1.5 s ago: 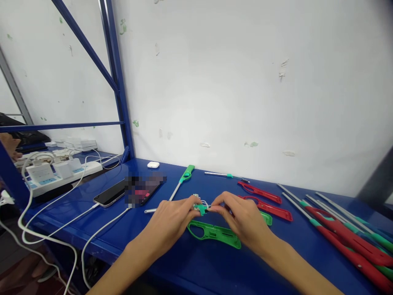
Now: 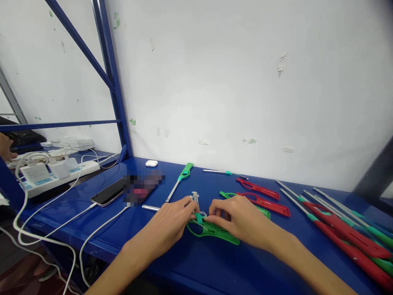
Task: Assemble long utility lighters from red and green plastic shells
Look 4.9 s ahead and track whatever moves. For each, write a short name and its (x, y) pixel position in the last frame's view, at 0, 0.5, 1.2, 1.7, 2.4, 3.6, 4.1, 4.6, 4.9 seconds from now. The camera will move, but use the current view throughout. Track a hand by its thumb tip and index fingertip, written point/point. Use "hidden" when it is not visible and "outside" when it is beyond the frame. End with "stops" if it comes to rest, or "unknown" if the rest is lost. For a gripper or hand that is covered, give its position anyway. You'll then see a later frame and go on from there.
green lighter shell half: (218, 233) (218, 232) (218, 232) (216, 236) (217, 239) (210, 240) (210, 240) (210, 241) (223, 243)
metal nozzle with wired teal trigger: (198, 218) (196, 216) (198, 215) (201, 223) (202, 224) (204, 228) stops
left hand: (189, 214)/(197, 218) (193, 214)/(198, 215) (195, 215)/(198, 215) (197, 220)/(201, 223) (193, 218)/(200, 223) (189, 218)/(201, 226) (188, 219)/(199, 229) (187, 222)/(200, 232) (200, 227)/(204, 235)
right hand: (206, 219)/(212, 222) (206, 216)/(211, 219) (207, 216)/(213, 219) (211, 231)/(219, 234) (212, 233)/(221, 237) (215, 241)/(223, 239) (215, 242)/(222, 239) stops

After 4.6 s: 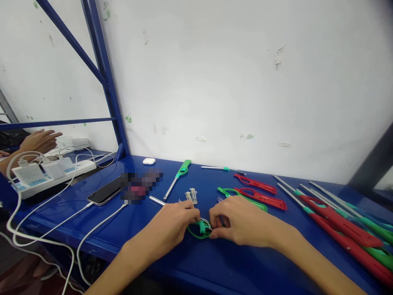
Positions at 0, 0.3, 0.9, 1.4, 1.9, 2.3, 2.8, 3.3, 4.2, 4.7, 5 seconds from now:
green lighter shell half: (208, 236) (220, 237) stops
metal nozzle with wired teal trigger: (201, 225) (202, 226) (202, 226) (202, 226) (202, 227) (178, 213) (176, 215) (176, 218) (176, 216) stops
left hand: (185, 218)/(198, 228) (197, 223)/(201, 230) (199, 227)/(203, 232) (196, 226)/(203, 232) (188, 220)/(201, 230) (175, 212)/(183, 211) (175, 217)/(182, 215) (177, 219)/(184, 222) unknown

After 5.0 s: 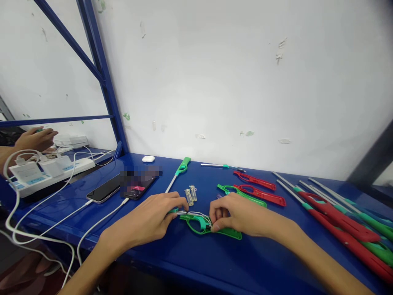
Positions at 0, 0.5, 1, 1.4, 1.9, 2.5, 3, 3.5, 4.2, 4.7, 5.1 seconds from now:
metal nozzle with wired teal trigger: (176, 211) (176, 213) (176, 213) (175, 213) (175, 214) (175, 211) (175, 214) (185, 216) stops
left hand: (175, 212)/(188, 215) (176, 215)/(189, 215) (176, 216)/(189, 217) (178, 216)/(182, 219) (177, 214)/(182, 221) (176, 212)/(182, 217) (184, 215)/(182, 221) (183, 216)/(190, 214) (185, 216)/(191, 219) (184, 215)/(192, 218) (183, 215)/(196, 217)
right hand: (212, 231)/(217, 229) (212, 231)/(216, 229) (211, 230)/(216, 228) (212, 231)/(217, 229) (211, 230)/(216, 228) (210, 230)/(216, 228) (211, 230)/(216, 227) (211, 231)/(204, 217) (210, 217)/(204, 220) (212, 217)/(206, 222) (212, 218)/(207, 224)

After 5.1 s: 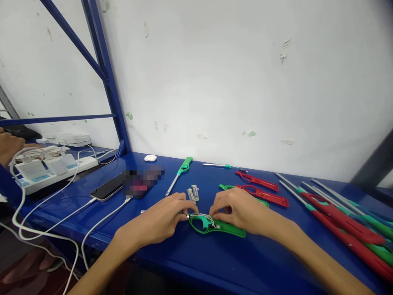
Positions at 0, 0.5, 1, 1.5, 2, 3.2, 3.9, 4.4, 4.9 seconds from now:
green lighter shell half: (221, 227) (221, 227) (221, 231) (223, 233) (223, 234) (224, 234) (224, 233) (224, 236) (225, 240)
metal nozzle with wired teal trigger: (187, 216) (187, 216) (188, 216) (201, 220) (202, 220) (202, 220) (203, 221) (204, 225) (205, 227)
left hand: (186, 214)/(198, 216) (183, 216)/(197, 217) (185, 216)/(196, 219) (197, 216)/(204, 222) (189, 215)/(197, 224) (196, 216)/(199, 221) (195, 218)/(198, 225) (198, 224)/(203, 229) (198, 227)/(200, 230)
right hand: (215, 218)/(210, 223) (216, 216)/(210, 219) (214, 218)/(210, 224) (212, 222)/(210, 225) (213, 220)/(210, 224) (214, 220)/(211, 221) (217, 217)/(209, 223) (221, 226)/(217, 229) (220, 230)/(219, 232)

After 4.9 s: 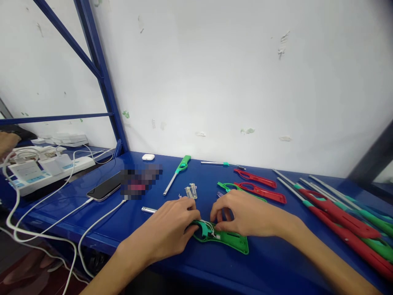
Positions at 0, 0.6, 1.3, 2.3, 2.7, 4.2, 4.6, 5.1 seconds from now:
green lighter shell half: (222, 238) (221, 236) (219, 231) (216, 224) (215, 224) (223, 223) (225, 225) (224, 225)
metal nozzle with wired teal trigger: (202, 225) (203, 226) (202, 221) (201, 218) (201, 220) (154, 228) (156, 226) (156, 226)
clear fuel tank: (194, 191) (194, 191) (194, 191) (194, 191) (194, 191) (222, 203) stops
left hand: (196, 225)/(198, 228) (192, 219)/(198, 229) (189, 217)/(194, 227) (192, 214)/(196, 222) (200, 210)/(202, 212) (204, 211)/(209, 215) (205, 212)/(210, 219) (205, 212)/(209, 219)
right hand: (218, 227)/(217, 229) (222, 225)/(218, 231) (218, 217)/(218, 225) (209, 205)/(209, 206) (205, 207)/(204, 205) (218, 208)/(216, 203) stops

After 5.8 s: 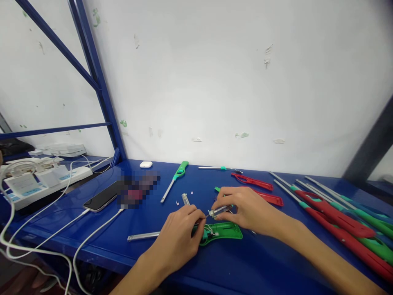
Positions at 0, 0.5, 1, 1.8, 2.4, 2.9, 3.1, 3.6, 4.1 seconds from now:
green lighter shell half: (221, 232) (220, 232) (213, 233) stops
metal nozzle with wired teal trigger: (152, 234) (151, 235) (169, 233) stops
clear fuel tank: (220, 211) (217, 188) (196, 183) (209, 194) (200, 188) (198, 200) (198, 199) (196, 204) (198, 201)
left hand: (202, 219)/(207, 226) (203, 220)/(209, 224) (162, 183)/(166, 188) (196, 206)/(205, 204) (189, 193)/(189, 200) (189, 191)/(184, 205) (189, 192)/(184, 206) (192, 199)/(185, 212) (194, 200)/(189, 215)
right hand: (217, 218)/(213, 213) (214, 191)/(213, 192) (189, 193)/(192, 191) (196, 206)/(200, 212) (201, 188)/(189, 194) (192, 205)/(185, 197) (193, 203)/(185, 194) (201, 206)/(187, 197) (205, 202)/(190, 193)

